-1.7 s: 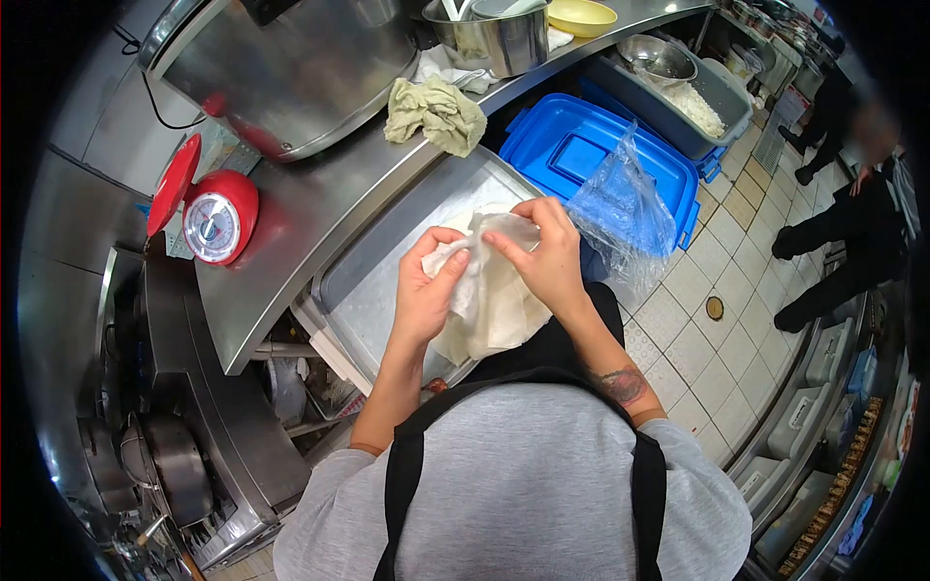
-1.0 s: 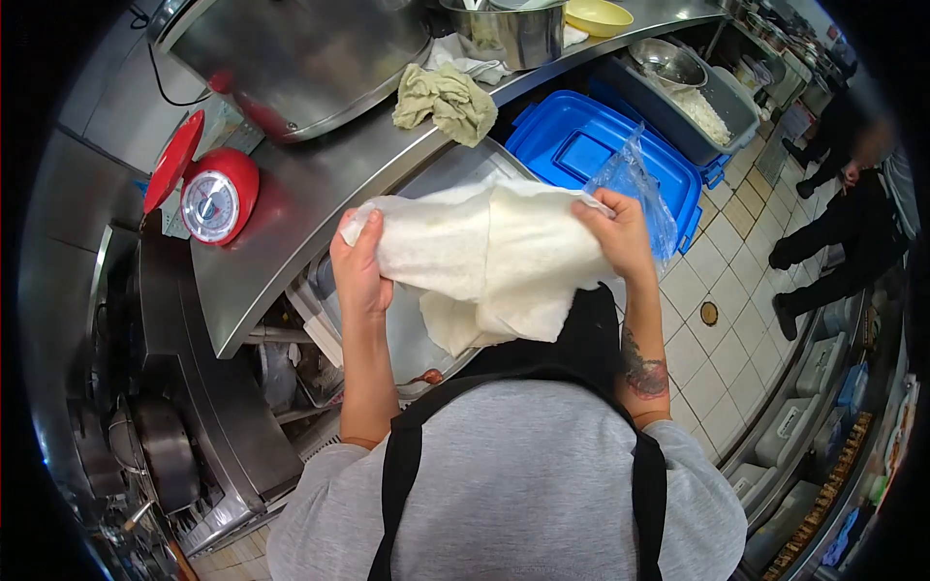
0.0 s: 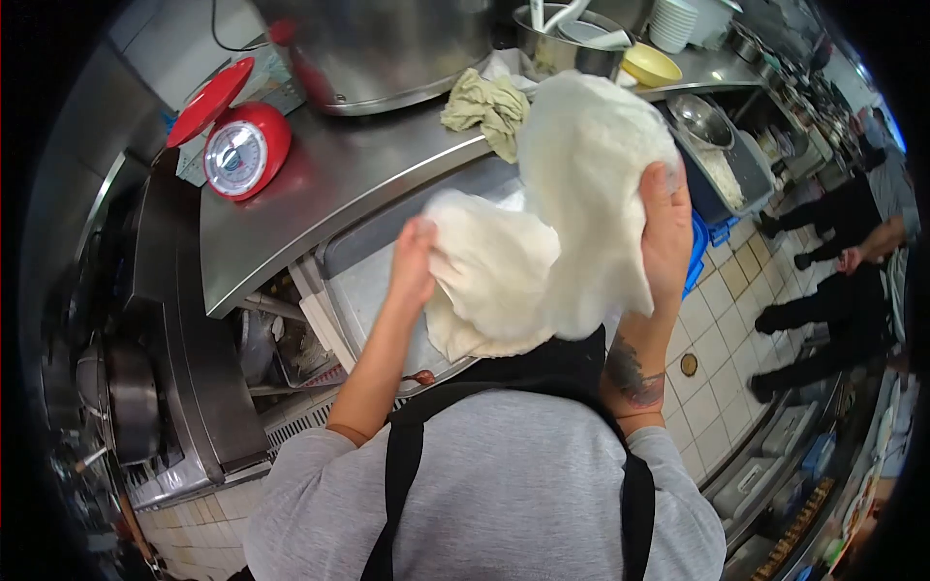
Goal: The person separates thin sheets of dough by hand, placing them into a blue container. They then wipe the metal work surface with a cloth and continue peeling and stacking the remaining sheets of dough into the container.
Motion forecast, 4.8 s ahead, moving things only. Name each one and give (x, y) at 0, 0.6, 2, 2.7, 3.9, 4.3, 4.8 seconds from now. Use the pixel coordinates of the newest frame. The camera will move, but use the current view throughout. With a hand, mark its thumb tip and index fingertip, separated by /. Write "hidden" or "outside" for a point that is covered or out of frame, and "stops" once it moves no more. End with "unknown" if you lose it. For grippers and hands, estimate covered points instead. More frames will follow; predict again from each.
pale green cloth: (487, 109) (482, 103) (315, 144) (308, 144) (212, 271) (248, 200) (280, 221)
thin white dough sheet: (593, 196) (509, 277) (492, 286) stops
left hand: (433, 225)/(434, 215) (521, 128)/(504, 94) (373, 224)/(370, 198) (302, 161)/(303, 145) (117, 288)/(121, 264) (155, 214)/(149, 183) (223, 246)/(216, 254)
right hand: (655, 160)/(634, 133) (562, 271)/(568, 265) (593, 281)/(582, 281) (576, 292)/(576, 281) (290, 227)/(305, 213) (292, 84)/(309, 79) (285, 147)/(291, 153)

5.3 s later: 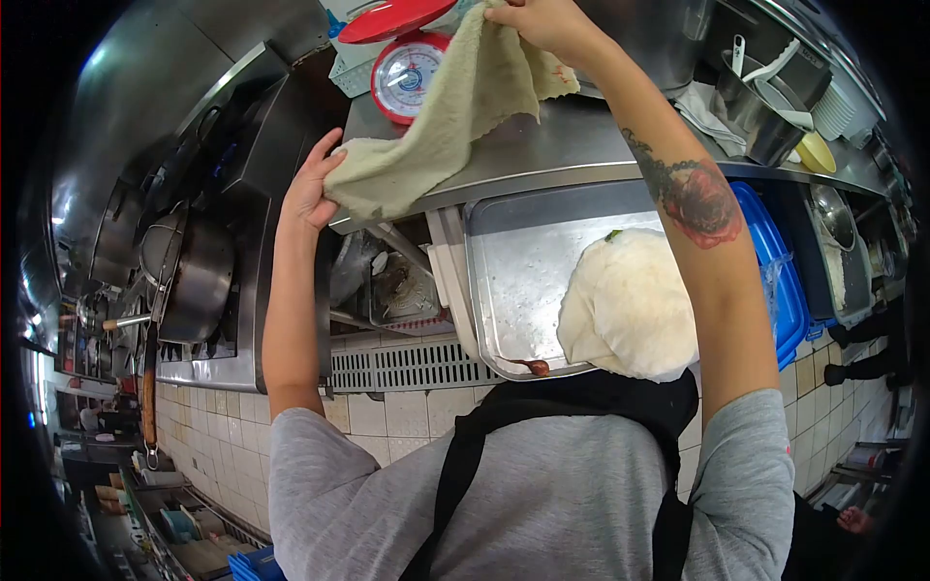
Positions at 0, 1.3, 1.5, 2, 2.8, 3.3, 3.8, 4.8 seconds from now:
pale green cloth: (450, 116) (484, 171) (501, 181) (598, 71) (594, 118) (409, 185) (539, 237) (409, 354)
left hand: (343, 151)/(343, 132) (475, 70)/(505, 51) (496, 91)/(541, 81) (564, 36)/(559, 35) (405, 228)/(406, 223) (491, 341)/(486, 342) (473, 333)/(479, 352) (462, 211)/(454, 228)
right hand: (497, 5)/outside (445, 82)/(485, 55) (497, 113)/(525, 101) (645, 24)/(641, 32) (606, 122)/(610, 109) (384, 204)/(388, 194) (542, 248)/(540, 225) (405, 333)/(407, 323)

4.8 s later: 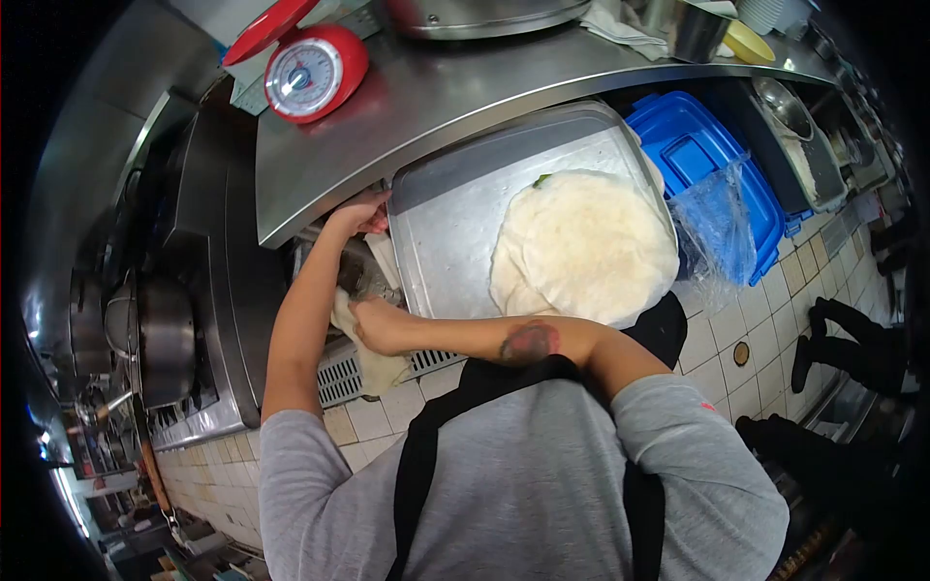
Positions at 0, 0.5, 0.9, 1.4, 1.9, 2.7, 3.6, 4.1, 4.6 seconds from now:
pale green cloth: (371, 349) (374, 72) (431, 84) stops
thin white dough sheet: (591, 247) (591, 247) (606, 247) (617, 235) (606, 240) (619, 242) (610, 230) (595, 281) (668, 215)
left hand: (389, 190)/(386, 210) (423, 221)/(408, 194) (531, 262)/(519, 252) (545, 238)/(539, 234) (565, 258)/(552, 250) (540, 186)/(562, 187) (556, 248)/(559, 240) (554, 253)/(562, 231) (605, 155)/(615, 146)
right hand: (358, 329)/(360, 318) (409, 95)/(378, 70) (553, 253)/(552, 226) (591, 262)/(588, 266) (601, 266)/(589, 264) (689, 200)/(671, 185) (603, 290)/(602, 274) (627, 282)/(642, 252) (712, 224)/(716, 220)

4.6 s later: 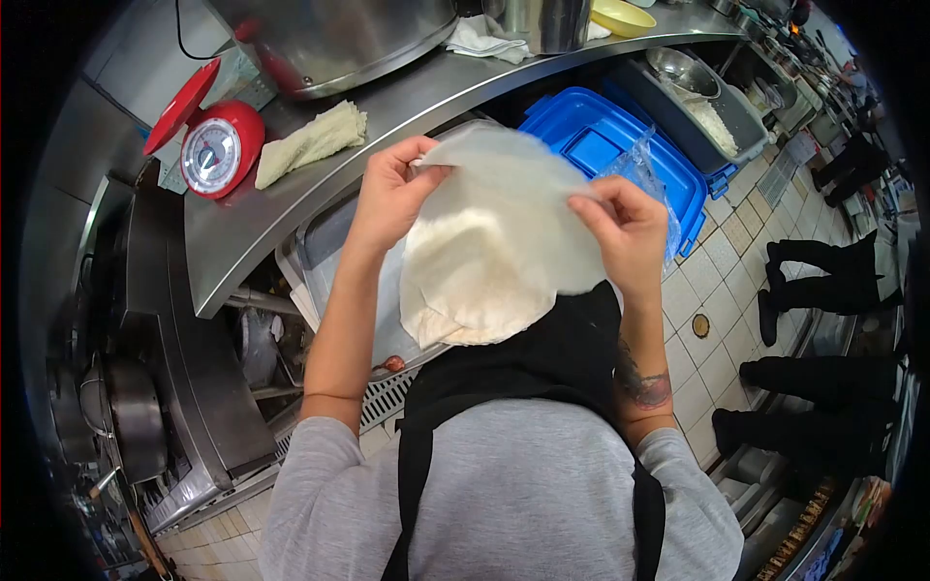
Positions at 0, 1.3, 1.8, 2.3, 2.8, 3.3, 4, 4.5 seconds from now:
thin white dough sheet: (509, 208) (482, 259) (480, 249) (477, 252) (471, 253) (471, 264) (481, 284) (474, 298)
left hand: (450, 170)/(456, 159) (437, 287)/(439, 284) (447, 291)/(453, 285) (466, 299)/(470, 296) (468, 312)/(468, 295) (462, 315)/(461, 294) (467, 277)/(470, 283) (452, 279)/(447, 263)
right hand: (570, 203)/(574, 198) (556, 302)/(552, 281) (527, 295)/(529, 290) (516, 303)/(519, 296) (482, 298)/(487, 294) (496, 266)/(500, 263) (495, 254)/(496, 247) (475, 271)/(470, 255)

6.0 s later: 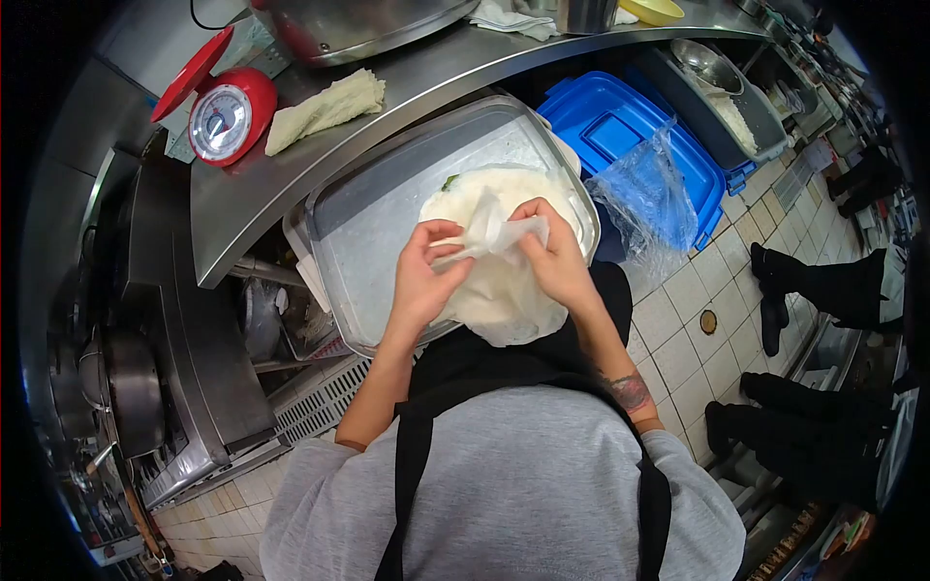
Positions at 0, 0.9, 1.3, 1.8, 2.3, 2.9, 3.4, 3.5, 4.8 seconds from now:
thin white dough sheet: (498, 276) (505, 267) (507, 276) (491, 266) (519, 282) (507, 281) (498, 255) (501, 257) (403, 266)
left hand: (460, 247)/(456, 236) (458, 262)/(468, 275) (504, 285)/(507, 256) (461, 265)/(463, 241) (503, 254)/(502, 236) (501, 271)/(496, 263) (445, 256)/(443, 238) (463, 270)/(460, 247) (326, 213)/(327, 221)
right hand: (519, 232)/(512, 222) (546, 213)/(540, 216) (514, 253)/(516, 215) (581, 213)/(591, 201) (542, 257)/(542, 223) (513, 303)/(519, 258) (568, 244)/(571, 239) (558, 250)/(560, 245) (641, 239)/(646, 250)

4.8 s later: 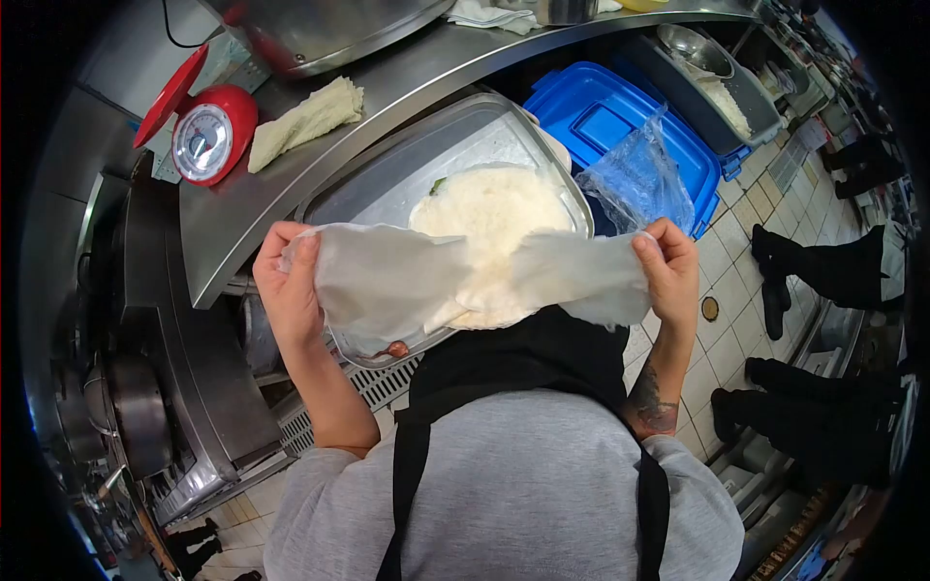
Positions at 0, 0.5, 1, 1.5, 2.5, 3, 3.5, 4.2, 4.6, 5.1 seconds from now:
thin white dough sheet: (389, 282) (444, 227) (495, 259) (480, 282) (493, 268) (490, 269) (503, 267) (559, 304) (639, 186) (660, 143)
thin white dough sheet: (584, 276) (662, 299) (589, 264) hidden hidden hidden hidden hidden hidden hidden
left hand: (307, 233)/(309, 241) (308, 137)/(326, 124) (432, 283)/(424, 243) (386, 260)/(420, 262) (435, 270)/(409, 261) (427, 278)/(426, 244) (437, 275)/(465, 240) (497, 276)/(582, 269) (567, 151)/(596, 113) (656, 82)/(659, 76)
right hand: (635, 237)/(641, 248) (705, 256)/(700, 272) (596, 248)/(602, 250) (511, 202)/(524, 215) (534, 231)/(541, 207) (468, 212)/(448, 194) (488, 222)/(442, 196) (577, 275)/(552, 252) (700, 185)/(701, 175) (706, 144)/(702, 137)

